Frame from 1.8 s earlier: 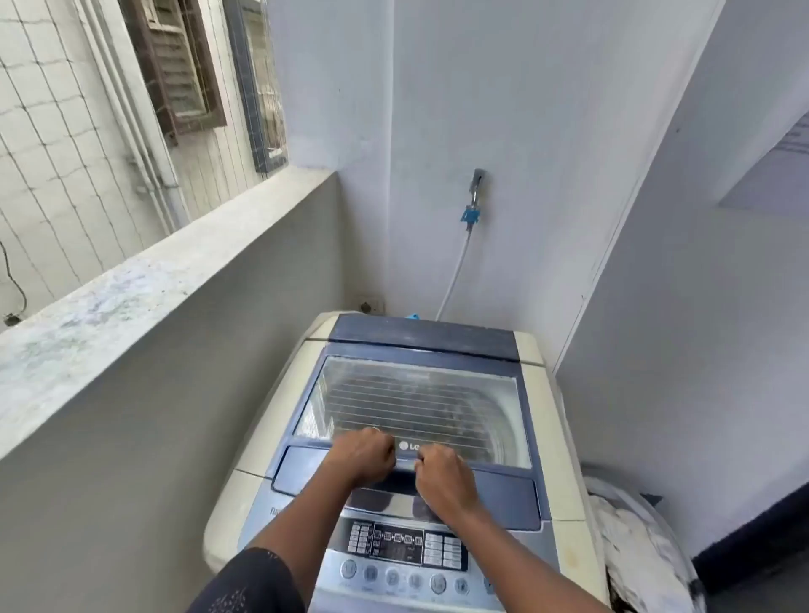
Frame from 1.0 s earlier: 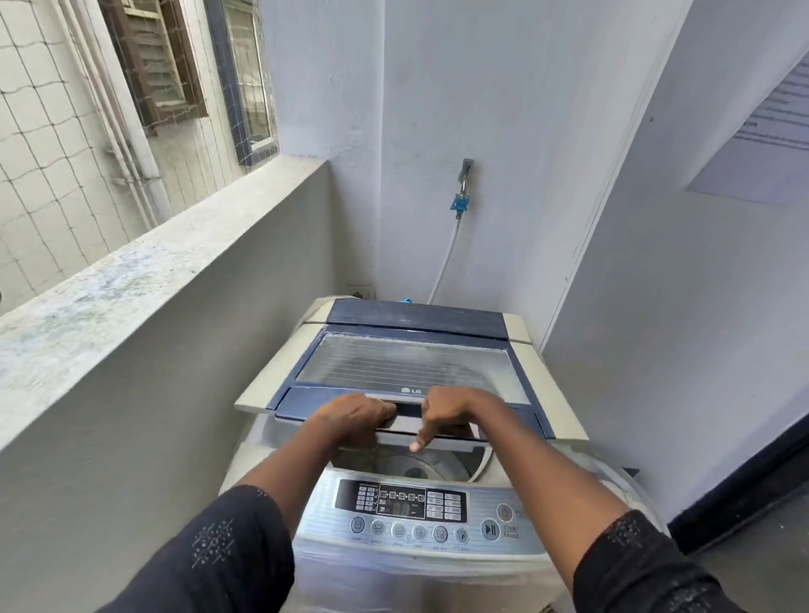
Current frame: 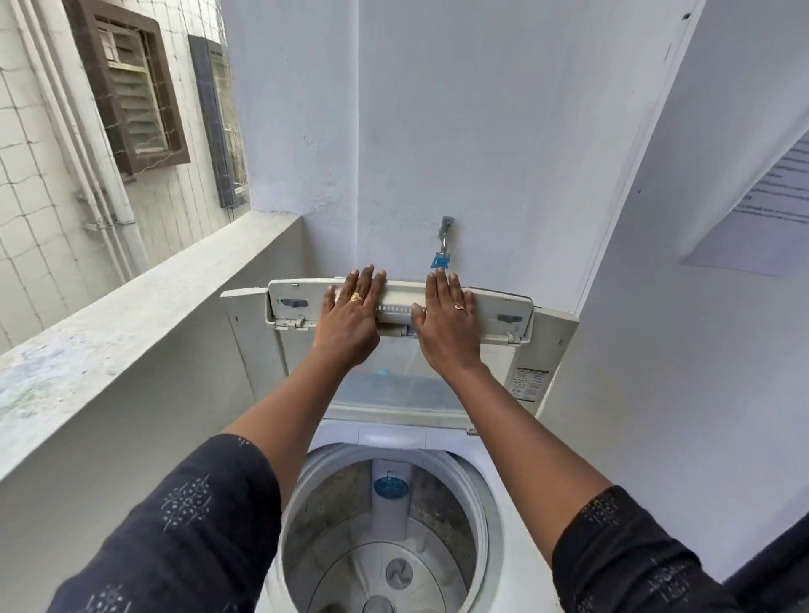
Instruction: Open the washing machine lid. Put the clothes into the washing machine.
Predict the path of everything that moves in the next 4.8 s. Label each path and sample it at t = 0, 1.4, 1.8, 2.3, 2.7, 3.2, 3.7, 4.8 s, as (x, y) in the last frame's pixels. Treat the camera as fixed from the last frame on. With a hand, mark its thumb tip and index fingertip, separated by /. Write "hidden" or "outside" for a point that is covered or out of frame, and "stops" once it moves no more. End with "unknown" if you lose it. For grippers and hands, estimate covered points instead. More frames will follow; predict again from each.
washing machine lid with glass window: (398, 360) (398, 348) (385, 342) stops
white T-shirt: outside outside outside outside outside outside (658, 578) (767, 548)
left hand: (365, 311)/(378, 266) (392, 320)/(378, 281) (419, 391)/(401, 352) (532, 459)/(514, 418) (647, 525)/(618, 490) (616, 602)/(591, 580) (610, 597)/(583, 568) (658, 515)/(631, 496)
right hand: (419, 302)/(434, 270) (414, 332)/(431, 293) (433, 398)/(450, 357) (540, 464)/(552, 427) (679, 527)/(685, 493) outside/(668, 610) (634, 600)/(638, 595) (718, 474)/(709, 472)

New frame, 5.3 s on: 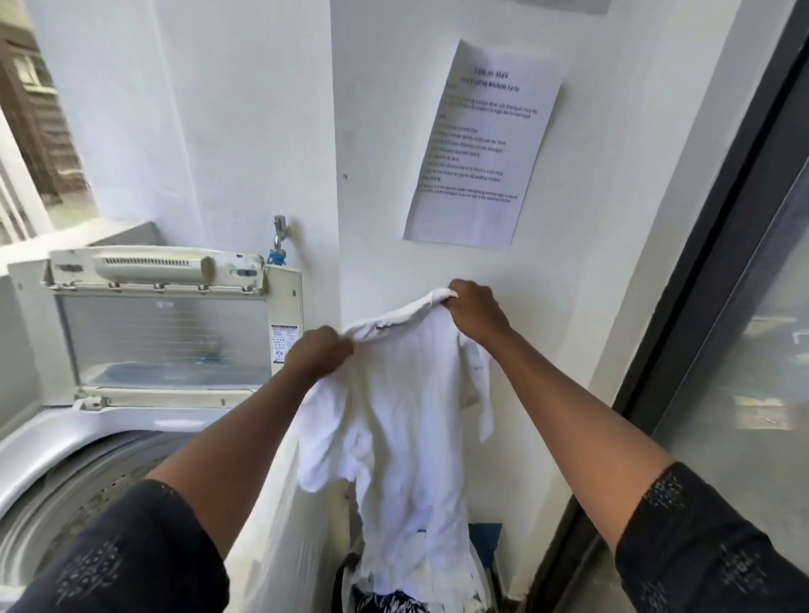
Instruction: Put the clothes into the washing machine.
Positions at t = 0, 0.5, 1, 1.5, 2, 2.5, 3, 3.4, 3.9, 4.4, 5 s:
white T-shirt: (402, 436) (302, 286) (117, 296) (155, 439) (193, 567) stops
white T-shirt: hidden hidden hidden hidden hidden (421, 571) (421, 571) (421, 571) (413, 558) (436, 515) (431, 465)
left hand: (349, 347)/(333, 346) (223, 102)/(227, 111) (57, 115)/(47, 55) (81, 344)/(96, 329) (139, 458)/(148, 453) (292, 415)/(303, 406) (408, 489)/(409, 481) (397, 569)/(390, 556) (399, 579)/(377, 546) (453, 521)/(434, 507) (412, 370)/(423, 391)
right hand: (448, 298)/(451, 308) (312, 73)/(297, 82) (83, 47)/(67, 55) (98, 319)/(108, 324) (164, 449)/(172, 453) (302, 418)/(300, 418) (452, 502)/(458, 509) (452, 585)/(458, 586) (451, 579)/(447, 582) (419, 460)/(435, 469) (435, 421)/(430, 386)

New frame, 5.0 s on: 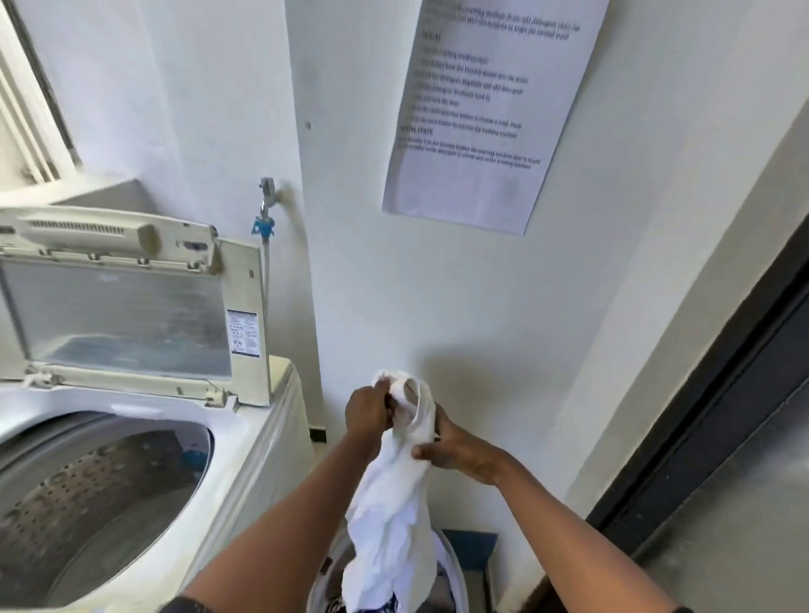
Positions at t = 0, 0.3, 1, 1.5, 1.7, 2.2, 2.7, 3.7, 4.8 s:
white T-shirt: (392, 506) (380, 462) (233, 389) (10, 268) outside outside (53, 473) (127, 534) (127, 534)
left hand: (386, 379)/(395, 408) (340, 340)/(349, 378) (159, 245)/(166, 248) outside outside outside (11, 403)/(21, 397) (232, 408)/(239, 388) outside/(358, 597)
right hand: (402, 452)/(406, 401) (397, 376)/(404, 388) (261, 175)/(281, 207) outside outside outside (13, 409)/(47, 416) (243, 416)/(239, 405) outside

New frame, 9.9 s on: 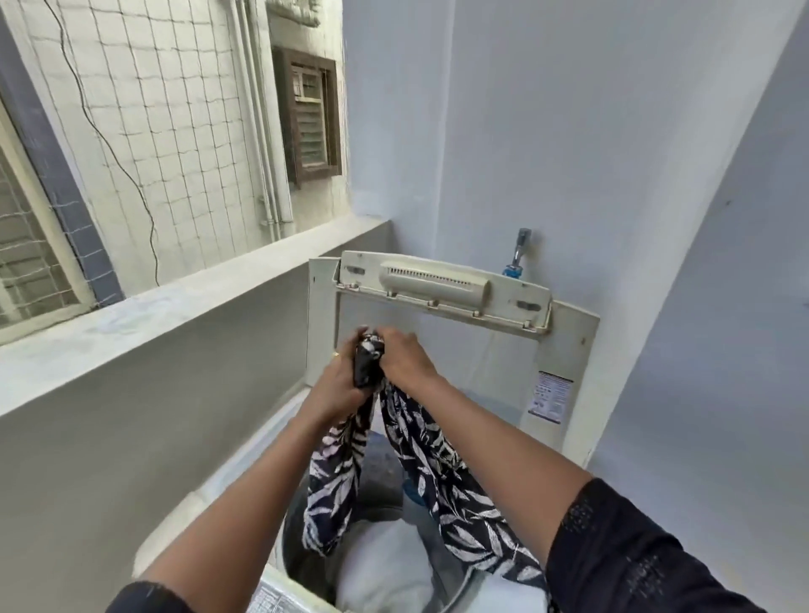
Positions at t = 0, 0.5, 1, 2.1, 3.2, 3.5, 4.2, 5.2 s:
black and white patterned garment: (411, 449) (448, 556) (491, 570) (386, 596) stops
left hand: (377, 385)/(364, 325) (392, 503)/(393, 458) (482, 563)/(487, 492) (408, 537)/(411, 521) outside outside outside (657, 343)/(646, 344)
right hand: (390, 349)/(371, 337) (402, 508)/(399, 480) (522, 556)/(501, 496) (460, 529)/(451, 531) outside outside outside (705, 386)/(700, 371)

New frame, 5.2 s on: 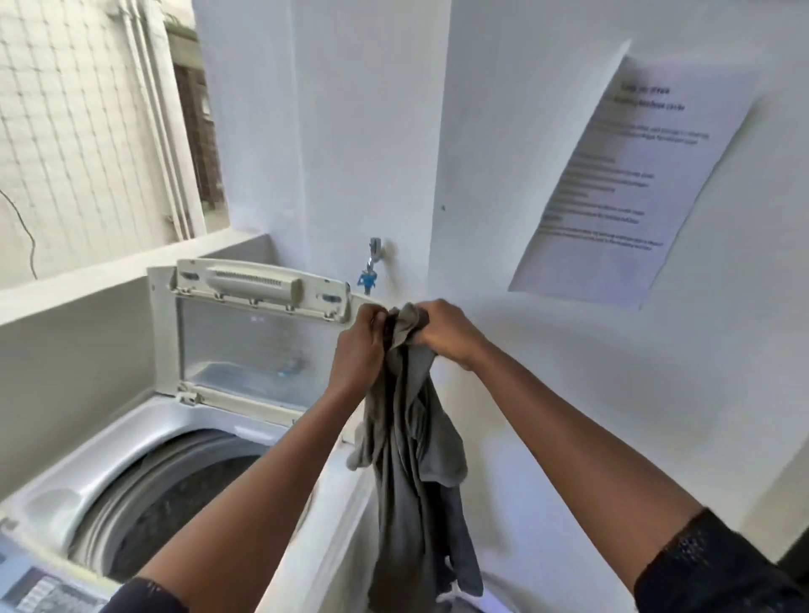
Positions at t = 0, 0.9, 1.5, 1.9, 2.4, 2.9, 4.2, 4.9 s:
dark grey-green garment: (411, 461) (208, 369) (258, 510) (236, 558) stops
left hand: (379, 315)/(381, 319) (162, 212)/(179, 204) (214, 437)/(219, 442) (246, 463)/(264, 458) (321, 461)/(334, 445) (439, 555)/(445, 535) outside (493, 517)/(497, 516)
right hand: (403, 343)/(404, 334) (187, 223)/(188, 215) (220, 436)/(229, 432) (284, 458)/(281, 457) (344, 461)/(338, 461) (502, 565)/(494, 568) outside (531, 529)/(530, 504)

